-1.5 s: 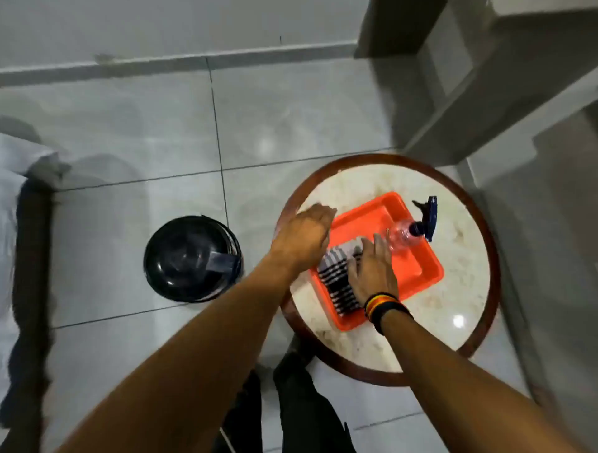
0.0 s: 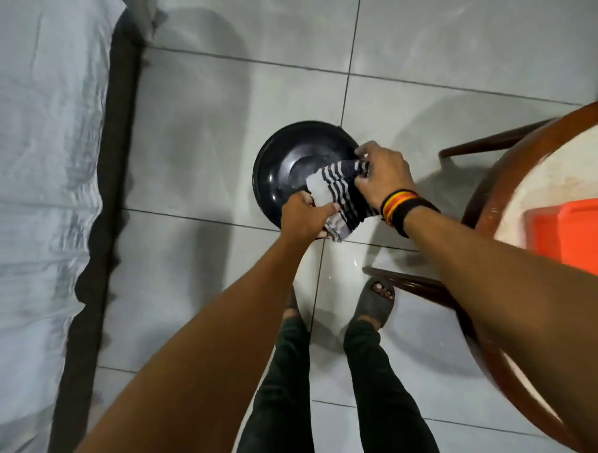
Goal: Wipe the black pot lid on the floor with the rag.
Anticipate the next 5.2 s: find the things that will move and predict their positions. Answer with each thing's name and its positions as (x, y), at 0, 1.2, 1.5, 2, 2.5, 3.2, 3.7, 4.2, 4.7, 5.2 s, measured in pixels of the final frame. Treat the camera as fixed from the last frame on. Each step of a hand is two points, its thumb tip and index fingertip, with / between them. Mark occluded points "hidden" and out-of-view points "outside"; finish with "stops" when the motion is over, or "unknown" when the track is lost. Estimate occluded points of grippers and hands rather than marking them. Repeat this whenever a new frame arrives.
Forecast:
navy and white striped rag: (341, 196) (301, 138) (298, 147) (327, 160) (323, 138) (339, 181) (342, 185) (339, 196) (344, 211) (319, 216)
round black pot lid: (308, 175) (312, 175) (312, 174) (312, 174) (312, 175) (312, 175) (312, 181) (318, 197) stops
left hand: (341, 209)/(323, 211) (310, 200)/(260, 165) (316, 201)/(261, 165) (315, 203)/(262, 164) (316, 203)/(262, 163) (313, 203)/(261, 163) (306, 148)/(286, 114) (310, 172)/(312, 144) stops
right hand: (365, 177)/(359, 155) (283, 146)/(301, 119) (294, 160)/(292, 128) (317, 174)/(329, 143) (314, 139)/(326, 121) (323, 191)/(348, 173) (328, 203)/(342, 174) (319, 213)/(341, 187) (332, 227)/(349, 199) unknown

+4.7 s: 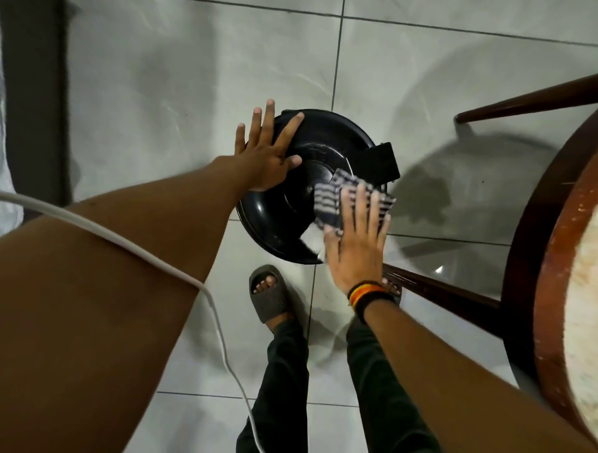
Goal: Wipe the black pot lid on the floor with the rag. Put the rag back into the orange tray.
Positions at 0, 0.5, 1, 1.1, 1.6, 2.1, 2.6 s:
navy and white striped rag: (346, 207) (313, 217) (278, 226) (281, 220) (282, 224) (524, 279) outside
left hand: (298, 156)/(297, 116) (299, 161)/(299, 120) (275, 148)/(261, 120) (245, 179)/(230, 166) (276, 223)/(250, 211) (505, 224)/(458, 207) outside

